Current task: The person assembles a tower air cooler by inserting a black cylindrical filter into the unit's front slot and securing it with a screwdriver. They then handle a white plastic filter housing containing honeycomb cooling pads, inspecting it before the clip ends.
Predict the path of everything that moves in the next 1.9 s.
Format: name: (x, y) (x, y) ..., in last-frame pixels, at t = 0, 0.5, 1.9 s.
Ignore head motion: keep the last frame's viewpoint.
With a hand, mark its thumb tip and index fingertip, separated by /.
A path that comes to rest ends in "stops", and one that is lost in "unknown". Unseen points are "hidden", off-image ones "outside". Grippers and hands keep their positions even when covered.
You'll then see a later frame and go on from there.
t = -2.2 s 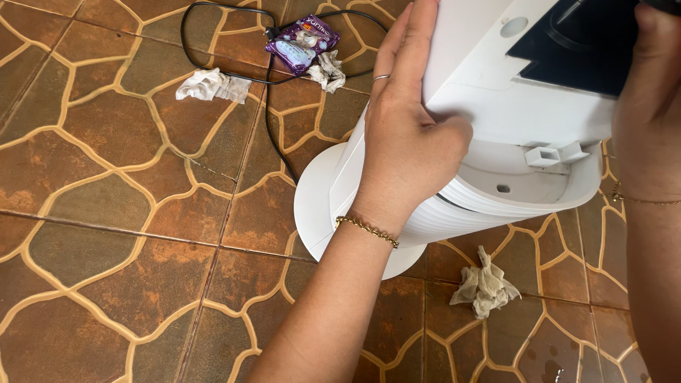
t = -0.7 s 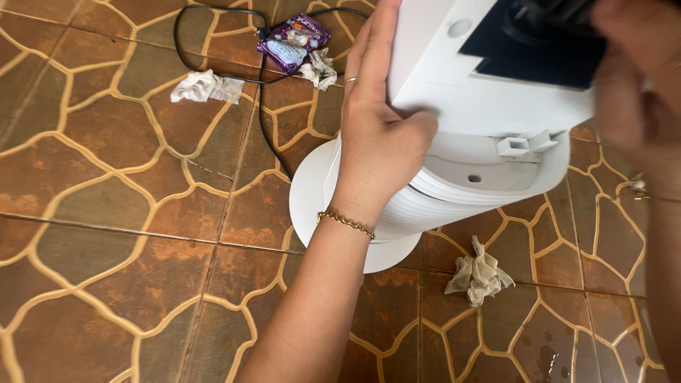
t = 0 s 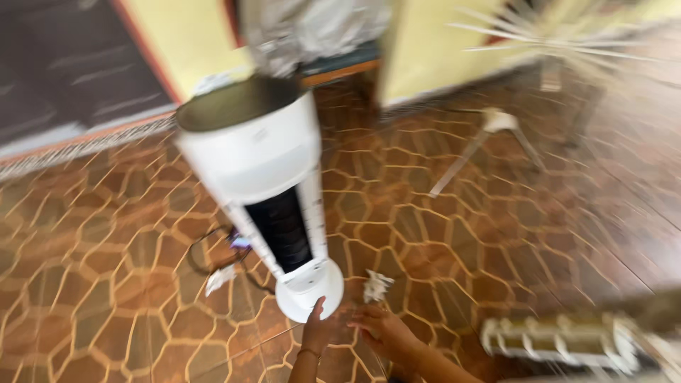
left hand: (333, 316)/(323, 295) (433, 381)/(423, 348) outside
right hand: (366, 332)/(353, 323) outside outside

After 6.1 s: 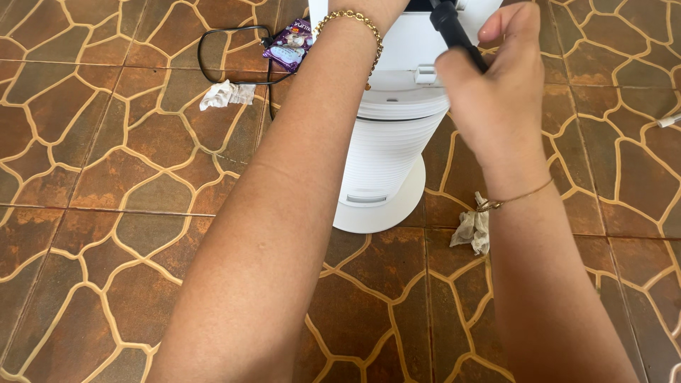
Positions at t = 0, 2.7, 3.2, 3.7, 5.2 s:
black-handled screwdriver: (451, 28) (506, 35) (489, 16) (462, 31) (462, 36)
right hand: (466, 46)/(483, 40) (506, 30)/(511, 37) (511, 41)/(524, 48) (480, 69)/(502, 66) (488, 59)/(485, 69)

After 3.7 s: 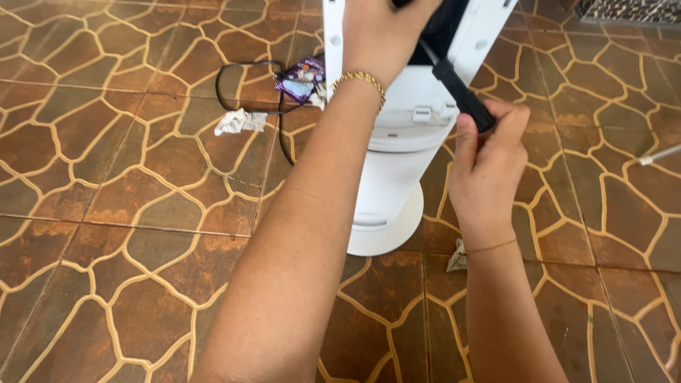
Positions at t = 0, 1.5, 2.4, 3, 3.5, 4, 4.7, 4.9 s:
black-handled screwdriver: (453, 85) (453, 88) (437, 104) (420, 114) (427, 115) (424, 113) (425, 112) (431, 104)
right hand: (469, 115)/(487, 113) (475, 107)/(473, 115) (447, 121)/(462, 117) (439, 126)/(418, 136) (431, 130)/(431, 140) (418, 128)/(439, 125) (438, 110)/(417, 128) (427, 109)/(439, 114)

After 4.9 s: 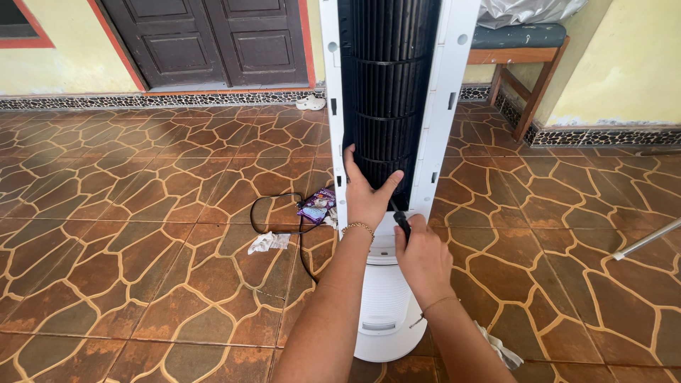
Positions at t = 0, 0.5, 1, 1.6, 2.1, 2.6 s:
black-handled screwdriver: (402, 222) (397, 210) (396, 209) (395, 211) (397, 211) (397, 229)
right hand: (399, 227)/(410, 229) (393, 209)/(398, 222) (393, 211)/(398, 215) (390, 212)/(401, 222) (388, 204)/(390, 228) (394, 213)/(397, 238)

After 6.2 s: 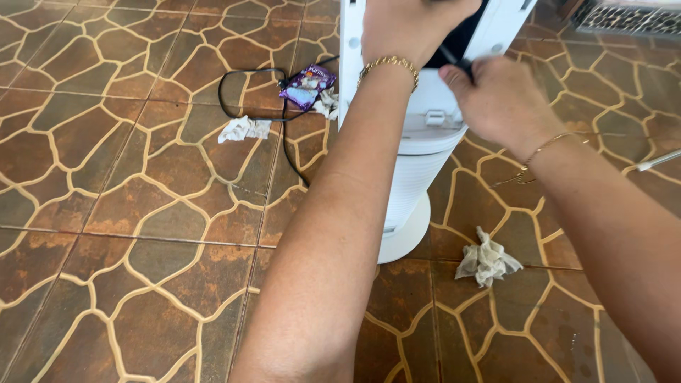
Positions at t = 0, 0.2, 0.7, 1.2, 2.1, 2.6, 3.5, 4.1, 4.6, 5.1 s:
black-handled screwdriver: (458, 63) (466, 67) (459, 164) (428, 253) (575, 345) hidden hidden hidden hidden hidden
right hand: (441, 66)/(472, 97) (449, 67)/(459, 104) (453, 180)/(466, 166) (428, 267)/(434, 259) (616, 354)/(599, 375) unknown

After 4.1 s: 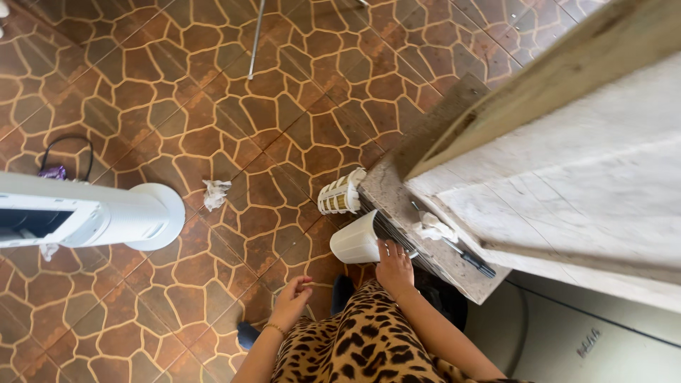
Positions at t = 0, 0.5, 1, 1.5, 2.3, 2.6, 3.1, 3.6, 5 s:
white slotted plastic filter housing: (364, 239) (348, 251) (203, 284) (157, 326) (204, 286) (179, 308) (188, 331) (188, 329) (175, 249)
honeycomb cooling pad in white frame: (340, 195) (340, 195) (340, 195) (340, 195) (337, 198) (343, 197) (311, 208) (293, 221) (196, 267)
left hand: (311, 290)/(311, 280) (265, 335)/(265, 322) outside outside/(108, 378) (164, 312)/(149, 306) (144, 341)/(111, 336) (154, 365)/(122, 363) (156, 365)/(130, 366) outside
right hand: (380, 263)/(381, 241) (347, 264)/(353, 258) (243, 303)/(243, 293) (106, 380)/(126, 346) (321, 214)/(342, 202) (332, 201)/(357, 194) (304, 210)/(316, 201) (277, 229)/(289, 219) outside

